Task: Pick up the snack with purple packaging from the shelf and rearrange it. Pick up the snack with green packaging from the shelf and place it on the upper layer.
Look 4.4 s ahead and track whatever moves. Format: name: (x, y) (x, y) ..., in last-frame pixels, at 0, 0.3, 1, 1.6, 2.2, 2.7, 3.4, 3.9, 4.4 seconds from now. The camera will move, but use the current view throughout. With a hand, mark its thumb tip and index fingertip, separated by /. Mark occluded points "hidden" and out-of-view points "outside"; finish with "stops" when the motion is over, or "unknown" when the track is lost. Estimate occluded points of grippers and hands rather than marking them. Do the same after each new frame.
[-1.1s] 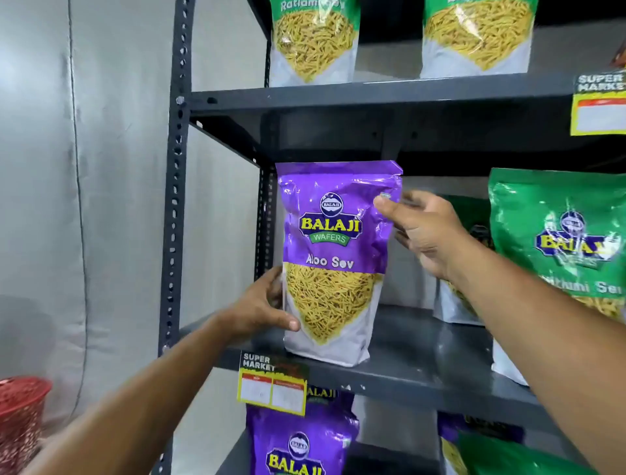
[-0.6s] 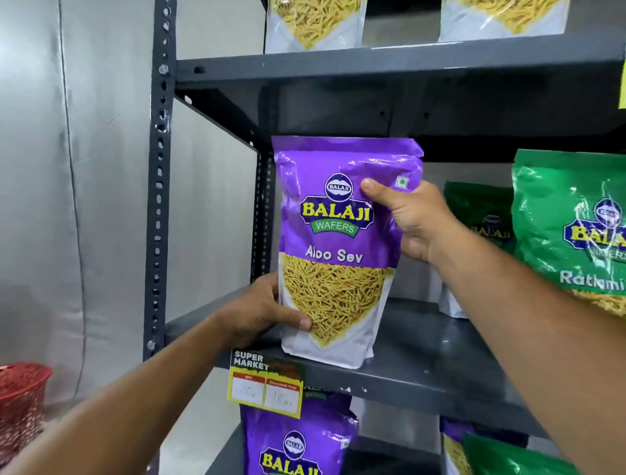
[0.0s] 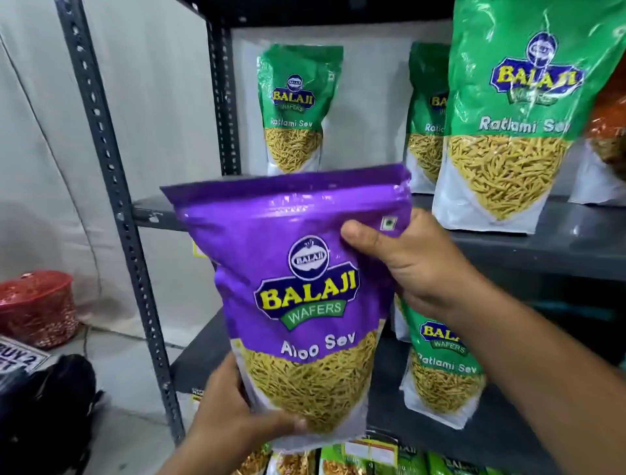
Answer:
purple Aloo Sev snack pouch: (305, 318) (332, 363) (339, 334) stops
green Ratlami Sev snack pouch: (442, 360) (442, 360) (442, 360) (457, 350) (499, 354) (350, 79) (264, 116) stops
left hand: (315, 456)/(284, 364) (331, 434)/(307, 380) (397, 432)/(363, 379) (423, 416)/(413, 382) (425, 448)/(421, 379) (303, 247)/(314, 203) (243, 210)/(240, 192) (243, 207)/(242, 188) (239, 204)/(237, 186)
right hand: (345, 246)/(339, 231) (358, 310)/(355, 302) (483, 402)/(475, 391) (478, 341)/(479, 336) (574, 347)/(538, 319) (406, 30)/(398, 47) (274, 67)/(295, 84) (282, 72)/(309, 90) (280, 73)/(292, 98)

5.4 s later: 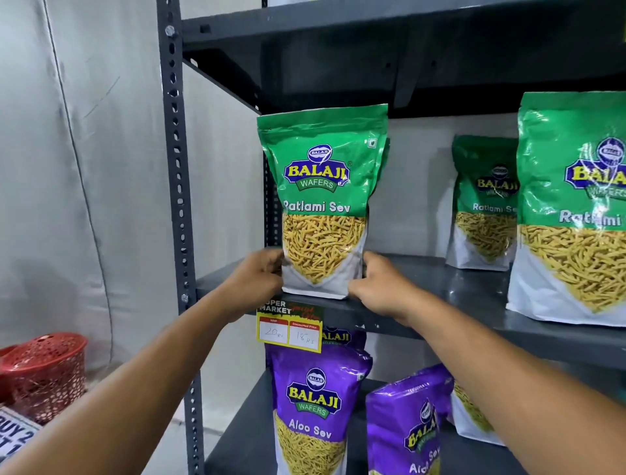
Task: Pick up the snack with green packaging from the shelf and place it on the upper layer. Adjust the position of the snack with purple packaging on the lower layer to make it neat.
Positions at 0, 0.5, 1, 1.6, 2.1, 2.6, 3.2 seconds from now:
purple Aloo Sev snack pouch: (409, 436) (409, 436) (409, 436) (411, 442) (509, 449) (526, 457) (527, 457)
left hand: (274, 289)/(305, 270) (279, 289)/(311, 273) outside outside outside outside outside
right hand: (351, 279)/(342, 267) (353, 287)/(345, 265) outside/(471, 439) outside/(439, 458) outside outside outside

